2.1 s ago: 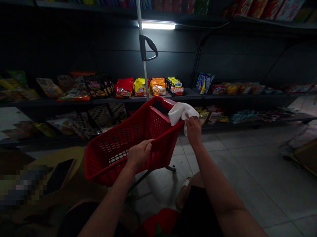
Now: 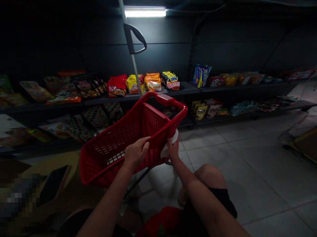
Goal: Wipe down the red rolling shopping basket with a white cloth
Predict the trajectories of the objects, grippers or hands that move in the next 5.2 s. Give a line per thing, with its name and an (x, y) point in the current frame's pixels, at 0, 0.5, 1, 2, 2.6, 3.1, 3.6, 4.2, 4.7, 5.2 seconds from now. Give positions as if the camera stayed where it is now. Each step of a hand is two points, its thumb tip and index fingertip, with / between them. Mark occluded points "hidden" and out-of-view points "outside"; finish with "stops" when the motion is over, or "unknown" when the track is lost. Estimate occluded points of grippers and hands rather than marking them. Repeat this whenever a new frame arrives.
red rolling shopping basket: (134, 141) (135, 139) (136, 140) (138, 138) (139, 140) (139, 142) (142, 145) (142, 140) (143, 139) (145, 137)
white cloth: (169, 144) (168, 156) (160, 166) (181, 128) (178, 167) (160, 143) (170, 123) (157, 159) (152, 159) (149, 162)
left hand: (147, 142)/(150, 137) (146, 143)/(149, 139) (146, 141)/(149, 138) (135, 142)/(140, 145) (150, 141)/(150, 150) (141, 148)/(143, 158) (140, 149)/(140, 161) (136, 147)/(138, 156) stops
right hand: (169, 139)/(176, 132) (176, 145)/(169, 144) (167, 156)/(167, 156) (183, 126)/(180, 122) (162, 152)/(158, 149) (156, 136)/(158, 136) (165, 107)/(163, 108) (158, 156)/(150, 158) (155, 155)/(150, 150) (166, 183)/(158, 176)

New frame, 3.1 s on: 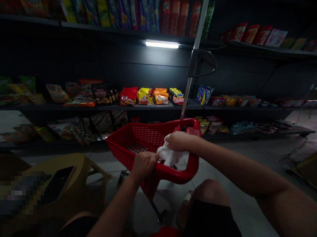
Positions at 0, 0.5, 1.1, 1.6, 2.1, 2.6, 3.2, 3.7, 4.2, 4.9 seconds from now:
red rolling shopping basket: (153, 148) (156, 151) (155, 147) (156, 146) (158, 144) (159, 143) (158, 147) (152, 154) (154, 154) (155, 152)
white cloth: (169, 152) (179, 134) (172, 164) (170, 162) (166, 165) (162, 164) (170, 138) (184, 136) (194, 125) (192, 141)
left hand: (155, 154)/(155, 164) (155, 155)/(153, 166) (150, 152)/(150, 162) (151, 152)/(150, 161) (149, 151)/(148, 161) (155, 157)/(156, 158) (145, 157)/(149, 166) (125, 165)/(133, 177) (125, 166)/(132, 178) (129, 163)/(137, 175)
right hand: (166, 145)/(169, 145) (175, 120)/(173, 121) (173, 161)/(165, 163) (172, 159)/(167, 155) (181, 185)/(174, 178) (182, 177)/(173, 171) (180, 143)/(174, 142) (191, 124)/(187, 135) (201, 130)/(196, 130) (197, 140)/(189, 137)

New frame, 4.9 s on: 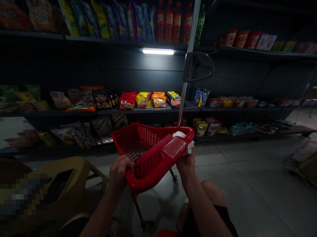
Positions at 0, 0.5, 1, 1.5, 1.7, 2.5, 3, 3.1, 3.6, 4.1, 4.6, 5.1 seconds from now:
red rolling shopping basket: (149, 151) (151, 148) (151, 145) (151, 145) (150, 148) (149, 148) (149, 152) (148, 151) (143, 150) (144, 148) (149, 145) (149, 144)
white cloth: (185, 141) (161, 176) (151, 173) (148, 164) (186, 166) (149, 154) (176, 133) (175, 135) (163, 139) (170, 147) (182, 125) (191, 147)
left hand: (124, 161)/(131, 173) (133, 157)/(138, 167) (137, 154)/(142, 162) (134, 157)/(138, 166) (128, 159)/(134, 170) (124, 162)/(129, 171) (135, 158)/(142, 155) (152, 173)/(154, 154) (149, 177)/(150, 156) (126, 168)/(132, 152) (157, 144)/(156, 140) (161, 144)/(157, 142)
right hand: (189, 139)/(182, 137) (162, 178)/(168, 166) (154, 176)/(161, 161) (143, 183)/(145, 168) (183, 169)/(186, 161) (159, 173)/(153, 163) (182, 133)/(180, 139) (181, 136)/(180, 141) (171, 156)/(165, 147) (174, 155)/(171, 150) (184, 133)/(181, 129) (183, 153)/(186, 146)

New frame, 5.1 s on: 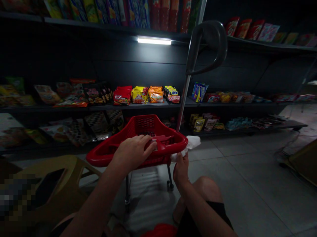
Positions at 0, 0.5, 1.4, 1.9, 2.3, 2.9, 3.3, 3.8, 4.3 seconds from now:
red rolling shopping basket: (143, 143) (142, 144) (141, 144) (139, 147) (142, 149) (148, 146) (155, 143) (150, 143) (150, 144)
white cloth: (188, 145) (171, 136) (189, 129) (168, 138) (166, 142) (167, 149) (166, 143) (150, 147) (145, 150)
left hand: (156, 143)/(151, 141) (155, 146)/(153, 143) (148, 150)/(147, 146) (140, 153)/(142, 149) (135, 156)/(140, 153) (129, 148)/(135, 148) (126, 144)/(130, 138) (125, 151)/(118, 154) (128, 151)/(122, 155)
right hand: (180, 151)/(183, 144) (172, 141)/(173, 136) (200, 137)/(184, 134) (167, 131)/(170, 137) (163, 134)/(171, 139) (172, 142)/(170, 150) (167, 142)/(165, 148) (151, 151)/(148, 147) (148, 155)/(144, 153)

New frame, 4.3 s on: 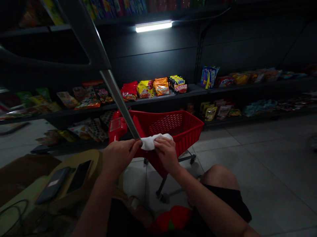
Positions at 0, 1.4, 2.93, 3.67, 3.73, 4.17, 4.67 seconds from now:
white cloth: (155, 141) (203, 128) (159, 156) (168, 155) (175, 148) (171, 158) (188, 143)
left hand: (139, 143)/(134, 147) (126, 144)/(121, 150) (137, 141)/(131, 147) (136, 141)/(131, 147) (136, 142)/(131, 147) (137, 143)/(131, 149) (139, 142)/(133, 147)
right hand: (158, 146)/(154, 144) (204, 134)/(205, 129) (156, 161)/(153, 159) (166, 158)/(164, 153) (172, 150)/(172, 146) (169, 163)/(169, 156) (176, 153)/(179, 145)

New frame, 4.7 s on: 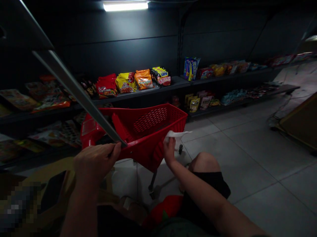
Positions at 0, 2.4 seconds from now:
white cloth: (174, 137) (136, 179)
right hand: (163, 148)/(166, 140) (145, 167)/(146, 161)

